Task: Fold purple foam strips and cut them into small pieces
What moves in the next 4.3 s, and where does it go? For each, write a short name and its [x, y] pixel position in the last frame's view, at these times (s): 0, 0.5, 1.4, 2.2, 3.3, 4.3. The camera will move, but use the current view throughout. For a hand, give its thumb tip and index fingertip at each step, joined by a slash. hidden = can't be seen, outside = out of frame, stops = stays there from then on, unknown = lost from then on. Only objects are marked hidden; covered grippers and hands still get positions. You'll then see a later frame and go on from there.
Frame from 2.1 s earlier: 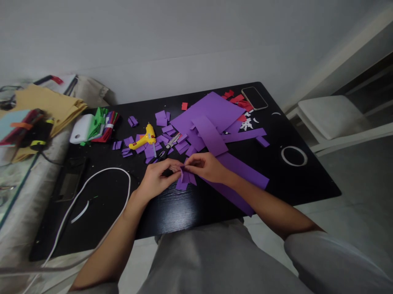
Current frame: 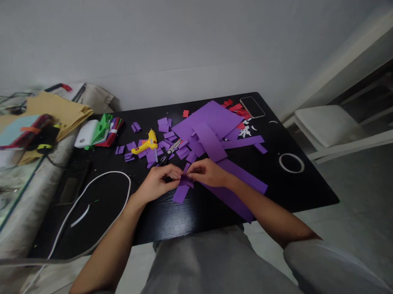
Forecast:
left hand: [183, 182]/[183, 176] [183, 181]/[182, 175] [181, 185]/[183, 184] [178, 184]/[181, 180] stops
right hand: [187, 177]/[186, 178] [186, 176]/[187, 177] [187, 177]/[187, 175] [188, 185]/[186, 183] [190, 181]/[186, 187] [188, 179]/[185, 178]

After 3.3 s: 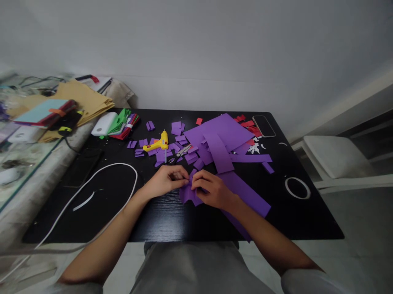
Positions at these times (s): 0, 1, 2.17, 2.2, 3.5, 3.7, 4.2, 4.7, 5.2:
right hand: [196, 187]/[192, 192] [194, 185]/[191, 183] [191, 180]/[190, 176] [191, 180]/[190, 176] [192, 179]/[192, 176] [193, 177]/[193, 174] [192, 189]/[187, 179] [192, 190]/[190, 186] [191, 190]/[191, 187]

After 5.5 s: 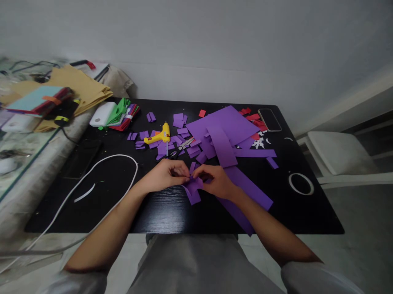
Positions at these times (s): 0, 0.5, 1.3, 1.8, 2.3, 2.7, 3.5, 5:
left hand: [190, 181]/[188, 179] [187, 180]/[188, 178] [191, 181]/[188, 182] [190, 182]/[188, 183] [190, 182]/[187, 183] [189, 182]/[187, 183] [191, 180]/[189, 183] [181, 186]/[188, 189]

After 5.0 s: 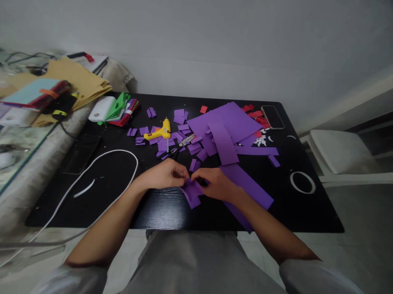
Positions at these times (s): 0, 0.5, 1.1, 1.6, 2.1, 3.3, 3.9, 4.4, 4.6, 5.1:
creased purple foam strip with a narrow tail: [192, 190] [192, 180] [193, 172] [195, 169] [201, 160] [199, 162] [200, 162] [200, 171] [199, 167] [199, 164]
left hand: [181, 183]/[188, 186] [183, 180]/[193, 172] [189, 169]/[189, 168] [190, 168]/[188, 167] [195, 169]/[191, 156] [198, 167]/[193, 166] [194, 167]/[193, 165] [188, 165]/[194, 163] [188, 164]/[193, 161] [198, 166]/[194, 164]
right hand: [196, 183]/[190, 183] [197, 178]/[195, 175] [199, 171]/[198, 170] [201, 168]/[198, 166] [198, 166]/[198, 159] [197, 166]/[198, 161] [199, 166]/[199, 164] [207, 151]/[199, 163] [199, 164]/[200, 164] [198, 163]/[201, 162]

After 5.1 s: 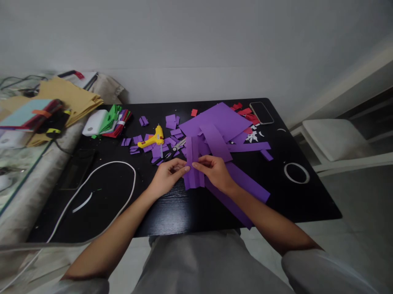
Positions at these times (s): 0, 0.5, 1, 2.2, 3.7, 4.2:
creased purple foam strip with a narrow tail: [193, 166] [193, 165] [193, 166] [190, 168] [184, 169] [190, 168]
left hand: [192, 168]/[188, 167] [191, 169]/[189, 168] [191, 166]/[187, 168] [191, 166]/[184, 170] [186, 164]/[177, 171] [189, 165]/[185, 170]

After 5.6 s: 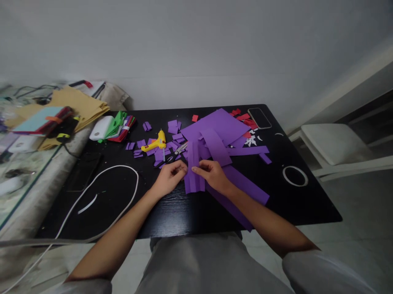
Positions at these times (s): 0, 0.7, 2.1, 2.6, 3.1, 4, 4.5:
creased purple foam strip with a narrow tail: [194, 170] [193, 167] [191, 174] [191, 175] [192, 179] stops
left hand: [186, 170]/[186, 174] [190, 166]/[188, 171] [186, 168]/[183, 164] [185, 168]/[183, 165] [183, 167]/[182, 168] stops
right hand: [192, 168]/[196, 172] [192, 166]/[196, 171] [192, 175]/[195, 171] [193, 174]/[197, 170] [193, 174]/[195, 172] [189, 177]/[190, 179] [190, 175]/[190, 178]

